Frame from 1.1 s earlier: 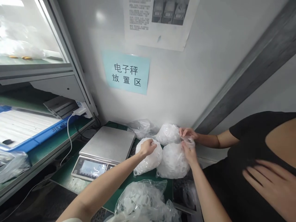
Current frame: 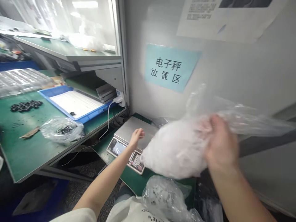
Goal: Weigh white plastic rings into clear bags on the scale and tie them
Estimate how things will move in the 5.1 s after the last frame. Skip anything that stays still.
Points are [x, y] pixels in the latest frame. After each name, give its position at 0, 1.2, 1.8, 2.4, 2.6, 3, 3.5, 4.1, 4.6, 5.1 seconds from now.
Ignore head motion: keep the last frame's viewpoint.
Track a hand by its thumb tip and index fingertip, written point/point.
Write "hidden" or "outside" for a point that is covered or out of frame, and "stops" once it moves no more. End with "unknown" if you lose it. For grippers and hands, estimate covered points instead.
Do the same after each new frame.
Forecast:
small clear bag of white rings: [178, 150] [137, 122] [137, 123] [136, 122] [135, 123] [135, 123] [140, 128] [141, 128] [196, 142] [182, 171]
large open clear bag of white rings: [166, 197] [166, 197] [166, 197] [166, 197] [166, 197] [166, 197] [166, 197] [166, 197] [170, 202] [177, 209]
left hand: [142, 127]/[144, 131] [125, 108]/[135, 109] [124, 108]/[132, 109] [128, 110]/[132, 107] [132, 113]/[133, 99] [144, 119]/[145, 93] [153, 121]/[156, 111] [148, 114]/[152, 112] [207, 110]/[219, 108] [196, 159]/[202, 161]
right hand: [200, 111]/[193, 114] [146, 124]/[151, 114] [148, 127]/[153, 117] [150, 128]/[155, 118] [152, 132]/[157, 121] [172, 189]/[172, 165] [161, 203]/[168, 183] [166, 214]/[171, 187] unknown

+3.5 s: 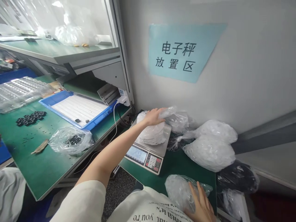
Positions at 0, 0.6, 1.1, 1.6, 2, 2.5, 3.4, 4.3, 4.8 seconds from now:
small clear bag of white rings: [152, 129] [153, 130] [233, 150] [203, 172] [220, 178] [258, 207] [256, 214] [199, 164] [198, 156]
large open clear bag of white rings: [184, 193] [184, 193] [197, 206] outside [210, 220] [204, 218] [187, 207] [188, 199] [198, 196]
left hand: [165, 121]/[166, 108] [159, 114]/[163, 111] [249, 107]/[263, 102] [220, 158]/[226, 160] [255, 170]/[257, 172] outside outside [210, 160]/[211, 147] [197, 217]/outside
right hand: [184, 204]/[187, 182] [190, 216]/[191, 187] unknown

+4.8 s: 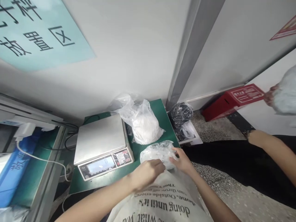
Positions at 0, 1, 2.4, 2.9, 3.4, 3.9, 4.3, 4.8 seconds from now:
small clear bag of white rings: [145, 126] [146, 128] [146, 130] [146, 129] [129, 108] [88, 131] [85, 127] [83, 128]
large open clear bag of white rings: [158, 155] [160, 157] [152, 160] stops
left hand: [159, 172]/[163, 175] [152, 161]/[159, 159] [149, 119]/[152, 113] [142, 131]/[139, 112] [112, 100]/[115, 101] [74, 122]/[74, 116] [75, 126]/[64, 110] [69, 129]/[41, 105]
right hand: [171, 158]/[171, 150] [156, 116]/[155, 117] [159, 105]/[158, 108] [145, 122]/[145, 115] [165, 135]/[163, 127] [162, 156]/[162, 145] [164, 153]/[163, 144] [151, 161]/[149, 162]

